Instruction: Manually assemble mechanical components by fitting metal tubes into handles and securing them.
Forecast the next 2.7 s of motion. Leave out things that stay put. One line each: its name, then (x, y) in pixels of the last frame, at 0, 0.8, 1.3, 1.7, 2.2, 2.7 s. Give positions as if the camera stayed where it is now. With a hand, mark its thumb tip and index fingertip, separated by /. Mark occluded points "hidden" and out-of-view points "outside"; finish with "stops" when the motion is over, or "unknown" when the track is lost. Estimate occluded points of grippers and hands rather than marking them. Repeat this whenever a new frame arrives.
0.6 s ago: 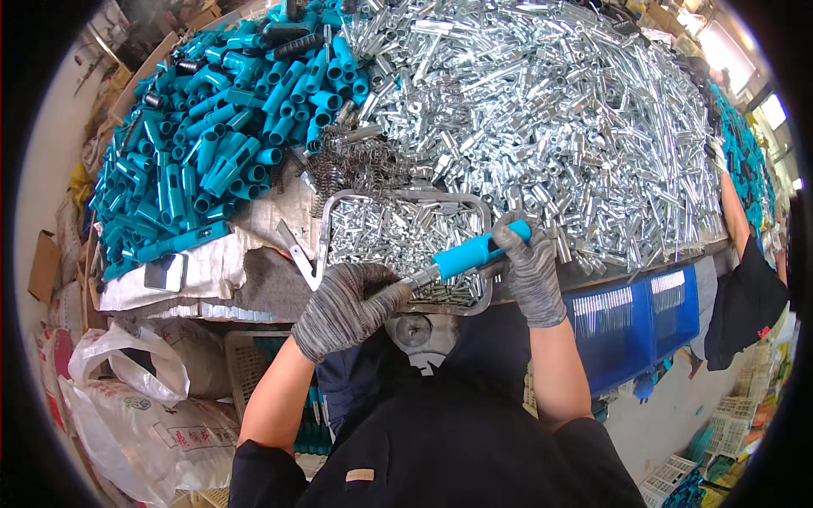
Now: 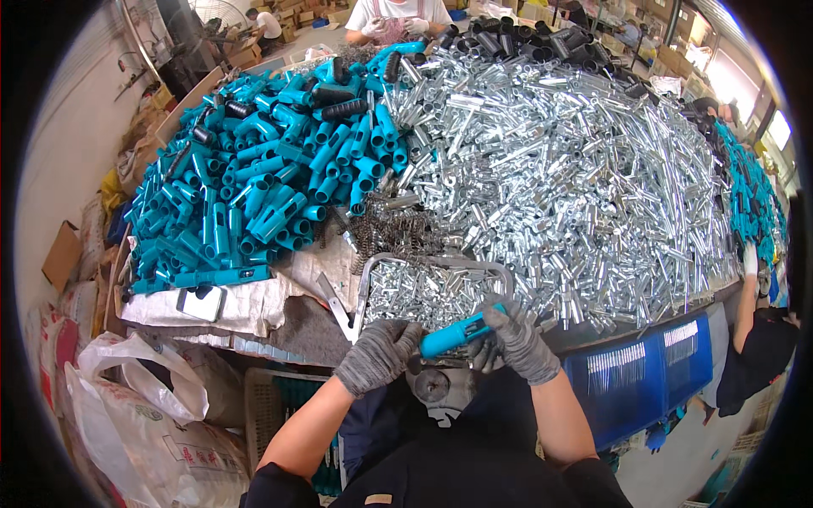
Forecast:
teal plastic handle: (462, 330) (387, 300) (406, 297) (430, 293) (469, 278) (502, 285)
left hand: (423, 327)/(421, 338) (387, 319)/(385, 306) (406, 317)/(401, 307) (431, 318)/(421, 288) (461, 307)/(453, 293) (436, 306)/(434, 295)
right hand: (493, 307)/(479, 319) (427, 295)/(432, 284) (417, 304)/(425, 298) (438, 300)/(435, 282) (480, 287)/(463, 273) (521, 281)/(492, 278)

